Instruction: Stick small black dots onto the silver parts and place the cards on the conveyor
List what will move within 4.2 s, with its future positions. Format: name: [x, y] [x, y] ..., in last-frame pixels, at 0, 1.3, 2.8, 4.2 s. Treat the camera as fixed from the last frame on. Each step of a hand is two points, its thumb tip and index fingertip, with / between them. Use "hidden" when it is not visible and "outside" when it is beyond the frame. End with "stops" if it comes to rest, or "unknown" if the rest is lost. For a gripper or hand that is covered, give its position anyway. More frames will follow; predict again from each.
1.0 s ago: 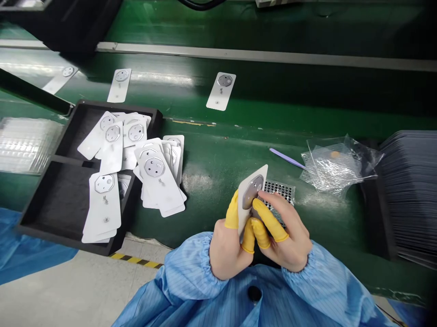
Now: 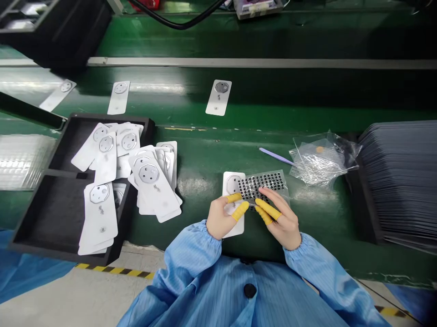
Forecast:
white card with silver disc: [234, 203] [236, 204] [221, 193] [200, 174]
white card with silver disc: [218, 97] [218, 97] [218, 97] [227, 179]
clear sheet of black dots: [264, 187] [259, 192] [259, 192] [267, 195]
left hand: [244, 203]/[242, 198] [240, 215]/[233, 192] [215, 172]/[215, 169] [228, 186]/[232, 183]
right hand: [261, 210]/[257, 199] [242, 201]/[238, 195] [250, 197]/[248, 180] [275, 190]/[268, 183]

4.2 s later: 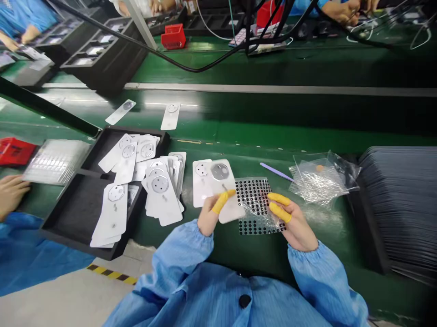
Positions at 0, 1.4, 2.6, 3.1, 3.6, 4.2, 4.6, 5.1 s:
white card with silver disc: [226, 189] [238, 197] [238, 197] [237, 204] [242, 207] [242, 201] [243, 210] [211, 208]
clear sheet of black dots: [259, 206] [260, 207] [255, 203] [255, 191] [255, 191] [255, 191] [257, 200] [258, 206]
left hand: [226, 195]/[231, 194] [242, 216]/[242, 211] [244, 216]/[247, 210] [238, 226]/[234, 200] [241, 228]/[238, 203] [242, 231]/[247, 207] [242, 225]/[236, 198] [211, 195]/[200, 187]
right hand: [270, 204]/[265, 197] [258, 215]/[253, 208] [256, 211]/[253, 206] [245, 211]/[243, 199] [250, 214]/[247, 197] [242, 221]/[242, 198] [249, 213]/[254, 192] [260, 218]/[261, 204]

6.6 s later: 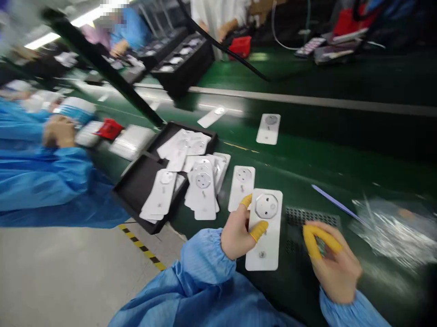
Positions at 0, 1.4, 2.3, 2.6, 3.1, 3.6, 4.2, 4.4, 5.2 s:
white card with silver disc: [264, 229] [243, 194] stops
white card with silver disc: [268, 128] [268, 128] [268, 128] [268, 128] [309, 132] [295, 129] [344, 239] [333, 236] [328, 242]
clear sheet of black dots: [309, 229] [315, 234] [315, 240] [309, 239] [309, 244] [299, 228] [299, 228] [299, 228] hidden
left hand: [271, 230]/[261, 199] [241, 191]/[234, 178] [308, 251]/[308, 247] [303, 246]/[302, 247] [304, 159]/[294, 149] [299, 128]/[291, 127] [330, 267]/[327, 245] [315, 266]/[315, 247] [351, 265]/[323, 216]
right hand: [310, 239]/[310, 232] [307, 247]/[308, 232] [312, 248]/[307, 237] [305, 241]/[300, 234] [319, 244]/[318, 239] [326, 249]/[325, 243] [349, 246]/[369, 243] [346, 250]/[357, 244] [320, 251]/[334, 229]

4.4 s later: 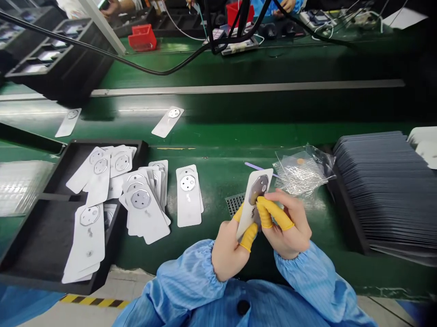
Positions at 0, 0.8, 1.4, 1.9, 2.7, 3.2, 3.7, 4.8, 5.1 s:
white card with silver disc: [253, 202] [227, 218] [233, 202] [231, 214] [229, 213] [191, 212] [235, 218] [230, 224] [229, 226]
clear sheet of black dots: [235, 205] hidden hidden hidden hidden [244, 209] [243, 205] [239, 202] [238, 204]
left hand: [252, 230]/[252, 214] [257, 222]/[244, 188] [233, 214]/[238, 194] [228, 209]/[230, 190] [230, 200]/[231, 197] [193, 196]/[179, 182] [239, 217]/[242, 210] unknown
right hand: [263, 208]/[263, 201] [247, 218]/[247, 198] [240, 228]/[244, 203] [246, 225]/[244, 204] [251, 220]/[258, 198] [252, 221]/[246, 210] [262, 218]/[257, 206] [254, 203]/[251, 196] [242, 208]/[240, 203]

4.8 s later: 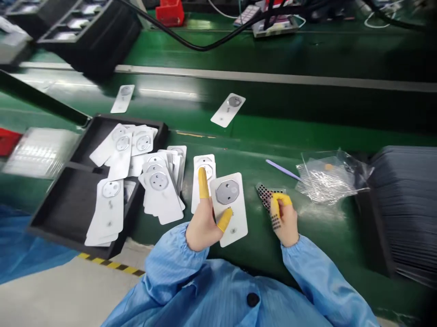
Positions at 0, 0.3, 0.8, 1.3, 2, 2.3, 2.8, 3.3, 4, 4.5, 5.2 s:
white card with silver disc: [246, 221] [244, 222] [256, 218] [259, 212] [254, 207] [258, 209] [262, 208] [256, 225] [245, 219] [234, 218] [202, 185]
white card with silver disc: [228, 110] [228, 110] [228, 110] [228, 110] [228, 110] [228, 110] [228, 110] [228, 110] [228, 110] [228, 110] [274, 114]
right hand: [271, 203]/[269, 195] [257, 206]/[255, 200] [268, 215]/[269, 208] [261, 232]/[261, 214] [254, 233]/[258, 207] [258, 237]/[264, 213] [261, 241]/[264, 216] [270, 221]/[291, 194] [255, 220]/[259, 203] [242, 212]/[244, 192] [266, 130]/[271, 116]

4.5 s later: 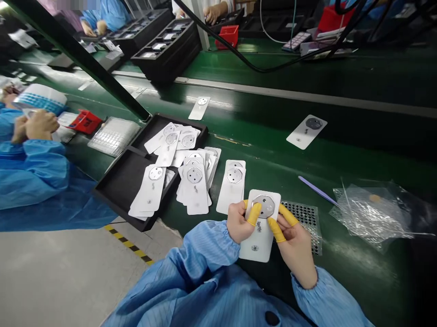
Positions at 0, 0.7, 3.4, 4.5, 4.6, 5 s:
white card with silver disc: [259, 225] [232, 187] stops
white card with silver disc: [307, 132] [316, 133] hidden [311, 211] [309, 209] [290, 204]
clear sheet of black dots: [302, 227] [302, 227] [292, 218] [316, 210] stops
left hand: [263, 203]/[259, 215] [257, 193]/[257, 174] unknown
right hand: [271, 221]/[275, 202] [303, 146]/[311, 134] [299, 223]/[298, 215] [297, 248]/[297, 225] [296, 250]/[297, 224] [286, 241]/[291, 210]

